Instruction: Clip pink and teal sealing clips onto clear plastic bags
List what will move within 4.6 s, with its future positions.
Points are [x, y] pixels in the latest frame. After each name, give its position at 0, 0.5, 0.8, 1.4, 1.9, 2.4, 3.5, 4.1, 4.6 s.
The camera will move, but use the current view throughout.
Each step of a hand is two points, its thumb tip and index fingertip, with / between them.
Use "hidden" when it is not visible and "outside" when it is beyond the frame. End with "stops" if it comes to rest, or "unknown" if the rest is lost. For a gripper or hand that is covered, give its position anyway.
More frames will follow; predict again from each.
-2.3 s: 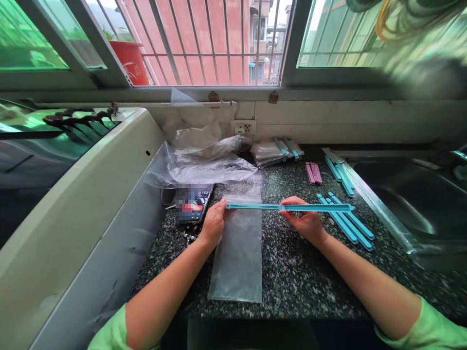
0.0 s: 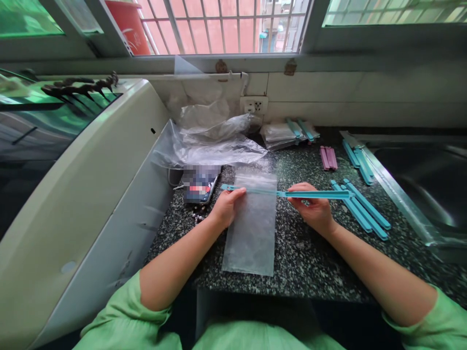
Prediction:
long teal sealing clip: [283, 193] [282, 194] [276, 194] [258, 191] [256, 194] [255, 193] [264, 192] [264, 192] [268, 185]
flat clear plastic bag: [251, 224] [255, 230] [256, 229] [258, 231] [259, 235] [260, 235] [271, 230] [268, 230] [267, 221]
left hand: [248, 189]/[244, 192] [253, 192]/[250, 196] [254, 193]/[251, 195] [253, 195]/[252, 202] [257, 197]/[254, 206] [248, 188]/[247, 198] [252, 191]/[249, 194] [250, 189]/[248, 195] [260, 202]/[254, 209]
right hand: [289, 197]/[288, 194] [292, 196]/[288, 188] [292, 196]/[291, 192] [286, 200]/[281, 194] [282, 201]/[275, 196] [283, 201]/[274, 197] [285, 193]/[286, 195] [284, 194]/[286, 196] [289, 191]/[290, 191]

